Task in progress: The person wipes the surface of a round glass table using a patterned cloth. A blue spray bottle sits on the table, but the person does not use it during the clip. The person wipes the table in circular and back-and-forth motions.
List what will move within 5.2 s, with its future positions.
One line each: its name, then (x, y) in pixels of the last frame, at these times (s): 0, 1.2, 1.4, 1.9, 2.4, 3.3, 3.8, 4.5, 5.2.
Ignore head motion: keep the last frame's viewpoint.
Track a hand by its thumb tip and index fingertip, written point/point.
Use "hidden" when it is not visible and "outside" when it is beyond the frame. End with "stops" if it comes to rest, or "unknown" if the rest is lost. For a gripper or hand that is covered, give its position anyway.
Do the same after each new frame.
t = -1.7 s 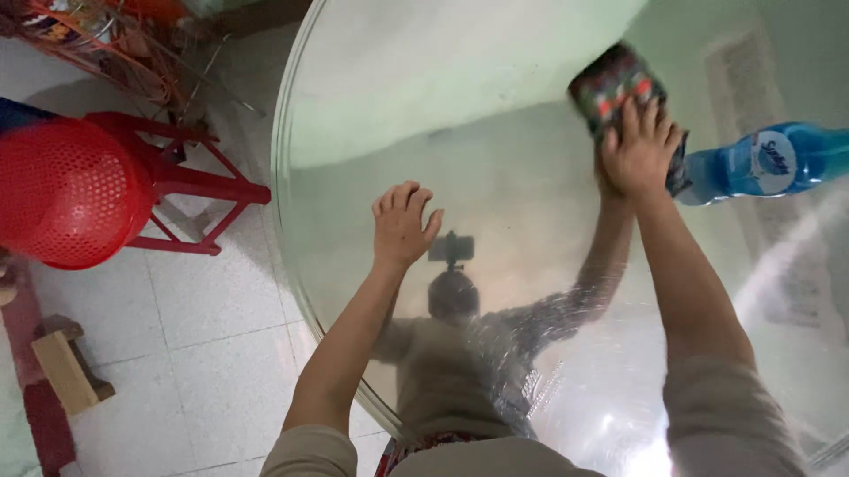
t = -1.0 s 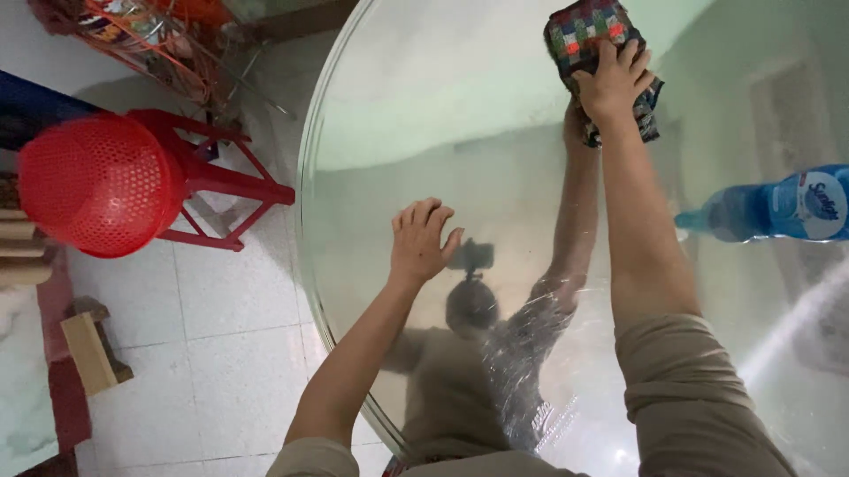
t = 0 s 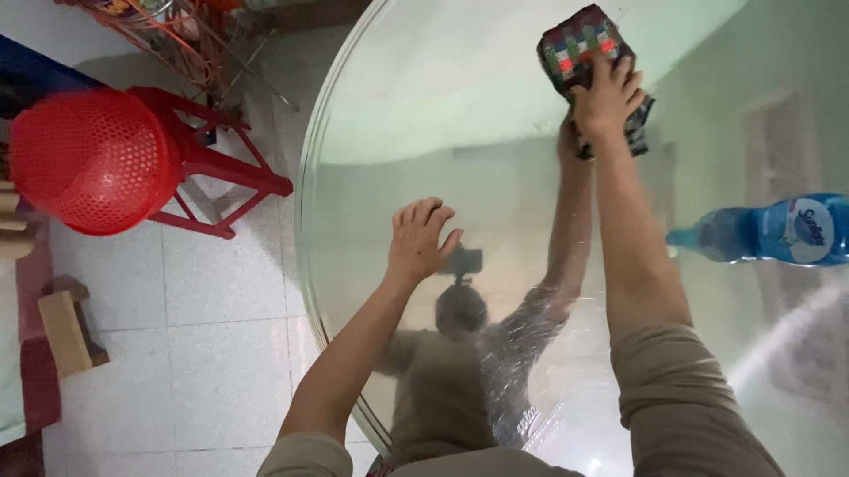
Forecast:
dark multicolored patterned cloth: (597, 80) (587, 244) (671, 186) (662, 104) (494, 222) (559, 162) (548, 287) (539, 157) (515, 225)
left hand: (457, 234)/(448, 219) (454, 233)/(446, 216) (457, 232)/(448, 216) (465, 234)/(458, 220) (449, 227)/(446, 217) (450, 231)/(453, 226) (451, 234)/(450, 223) (446, 230)/(449, 221) (544, 224)/(523, 188)
right hand: (575, 90)/(596, 55) (561, 266)/(577, 231) (645, 193)/(679, 168) (633, 100)/(668, 79) (469, 252)/(475, 216) (530, 170)/(553, 144) (527, 308)/(530, 275) (516, 163)/(541, 140) (704, 302)/(703, 301)

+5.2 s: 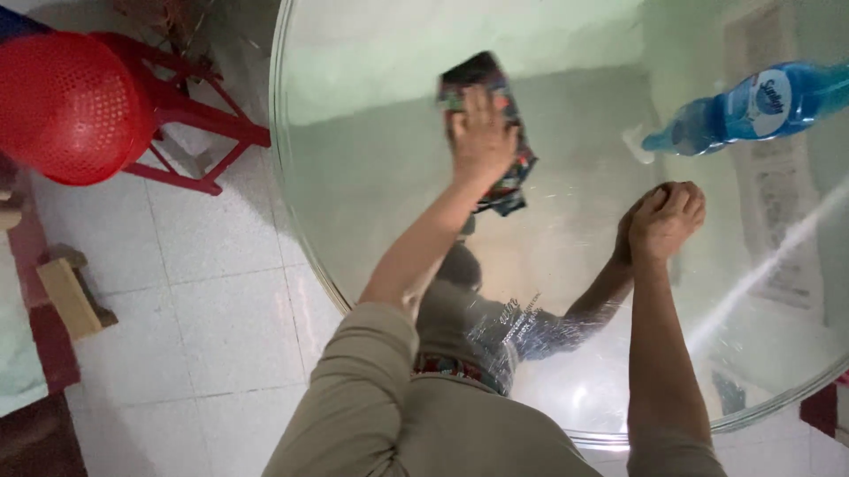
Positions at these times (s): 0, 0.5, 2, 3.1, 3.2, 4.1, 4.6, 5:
dark multicolored patterned cloth: (486, 133) (447, 128) (360, 91) (351, 114) (374, 134) (351, 125) (454, 254) (394, 178)
left hand: (514, 128)/(491, 92) (459, 127)/(462, 94) (386, 80)/(348, 49) (378, 106)/(335, 76) (403, 131)/(366, 96) (371, 107)/(330, 88) (474, 267)/(474, 226) (420, 184)/(406, 141)
right hand: (668, 190)/(668, 189) (666, 186)/(671, 181) (650, 173)/(663, 174) (653, 178)/(662, 179) stops

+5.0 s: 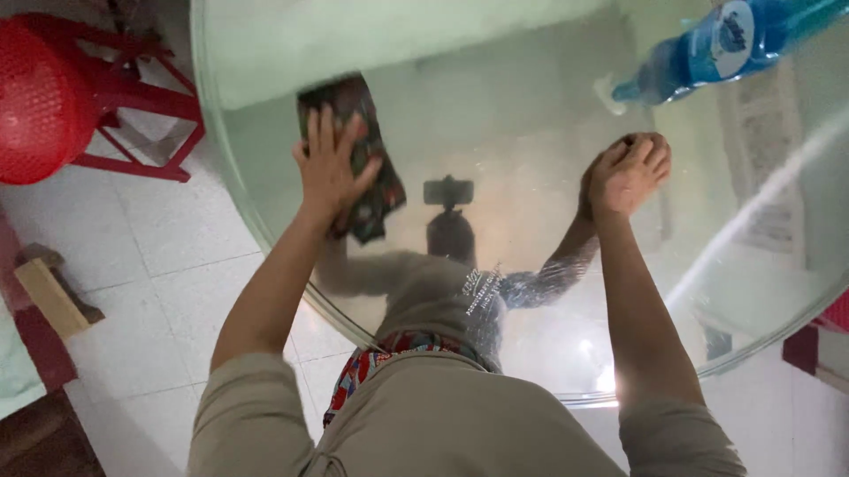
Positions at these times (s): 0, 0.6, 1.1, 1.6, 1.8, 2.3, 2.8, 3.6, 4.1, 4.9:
dark multicolored patterned cloth: (350, 156) (492, 179) (367, 170) (415, 120) (416, 119) (417, 118) (416, 119) (419, 121) (444, 196) (419, 187)
left hand: (379, 161)/(359, 116) (520, 194)/(520, 146) (392, 179)/(378, 134) (454, 129)/(458, 117) (451, 133)/(458, 124) (451, 131)/(460, 123) (451, 131)/(459, 126) (448, 134)/(459, 127) (469, 198)/(473, 176) (427, 158)/(414, 142)
right hand: (620, 144)/(634, 143) (627, 145)/(641, 144) (627, 140)/(641, 142) (631, 142)/(645, 141) (631, 141)/(646, 140) (632, 141)/(645, 142) (634, 143)/(647, 140) (633, 142)/(648, 139) (600, 132)/(625, 127) (472, 148)/(466, 140)

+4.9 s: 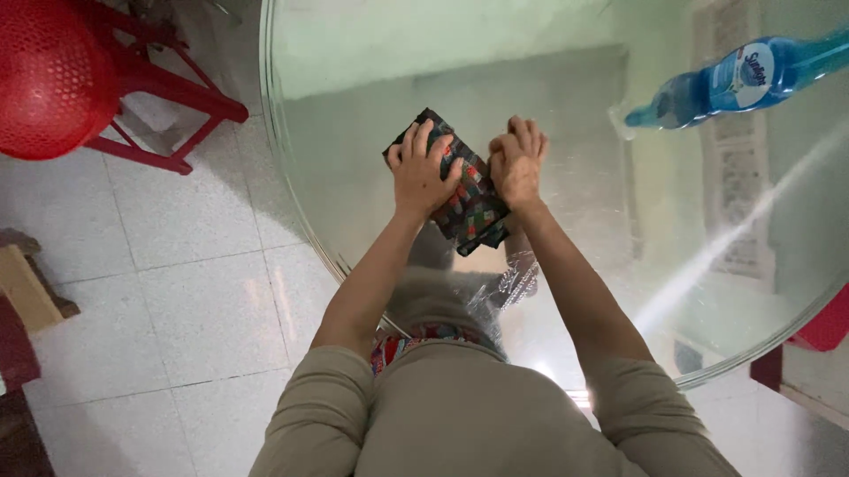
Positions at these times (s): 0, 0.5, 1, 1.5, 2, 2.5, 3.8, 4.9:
dark multicolored patterned cloth: (450, 183) (447, 183) (448, 181) (447, 178) (460, 214) (612, 129) (611, 130) (626, 219)
left hand: (460, 155)/(449, 138) (461, 154)/(449, 136) (460, 154)/(448, 136) (460, 154)/(447, 137) (446, 191)/(453, 171) (406, 170)/(388, 146) (400, 154)/(396, 142) (401, 146)/(393, 131)
right hand: (498, 150)/(495, 143) (501, 147)/(504, 130) (501, 150)/(498, 135) (501, 152)/(498, 142) (447, 211)/(445, 183) (617, 119)/(629, 88) (595, 111)/(628, 110) (605, 206)/(640, 197)

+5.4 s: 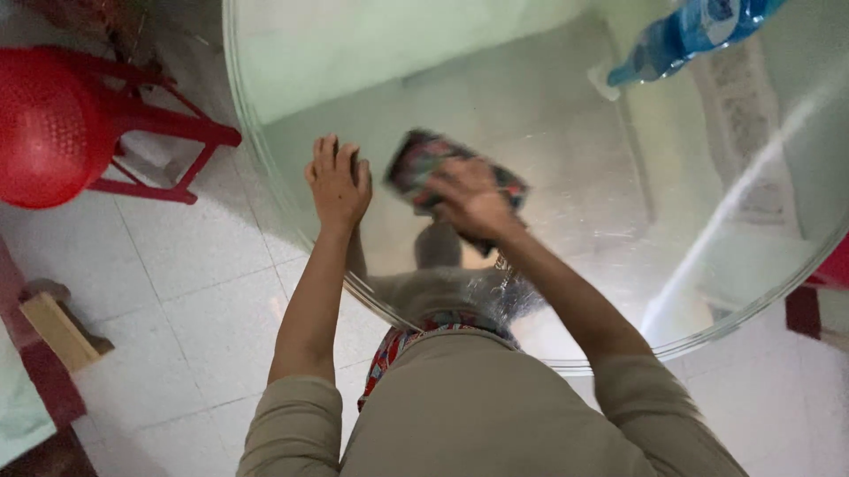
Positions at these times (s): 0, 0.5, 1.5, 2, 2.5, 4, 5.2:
dark multicolored patterned cloth: (455, 186) (611, 203) (363, 210) (382, 128) (335, 147) (399, 203) (568, 160)
left hand: (364, 160)/(354, 148) (281, 193)/(253, 193) (265, 199)/(253, 193) (259, 195)/(239, 196) (261, 197)/(247, 200) (270, 192)/(250, 195) (269, 173)/(255, 180)
right hand: (437, 207)/(429, 179) (595, 189)/(625, 174) (351, 230)/(332, 203) (375, 152)/(356, 127) (320, 166)/(310, 131) (393, 221)/(370, 203) (549, 171)/(549, 143)

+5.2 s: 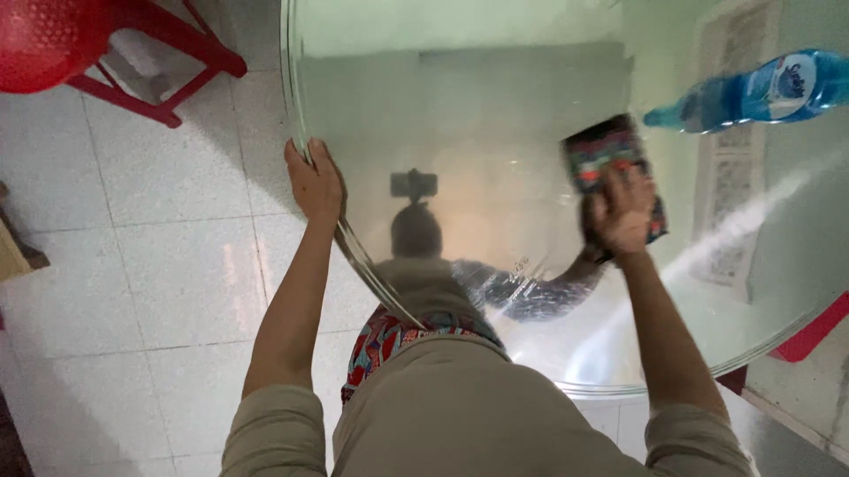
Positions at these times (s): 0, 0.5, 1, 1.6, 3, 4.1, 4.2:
dark multicolored patterned cloth: (614, 186) (559, 75) (566, 182) (655, 175) (598, 263) (495, 217) (474, 204)
left hand: (312, 138)/(291, 140) (320, 143)/(295, 150) (323, 134)/(300, 135) (331, 130)/(305, 134) (358, 121)/(329, 121) (391, 127)/(361, 113) (402, 141)/(371, 126)
right hand: (591, 192)/(599, 165) (532, 69)/(562, 46) (535, 197)/(537, 169) (634, 158)/(671, 157) (570, 267)/(588, 245) (455, 224)/(478, 193) (436, 213)/(454, 179)

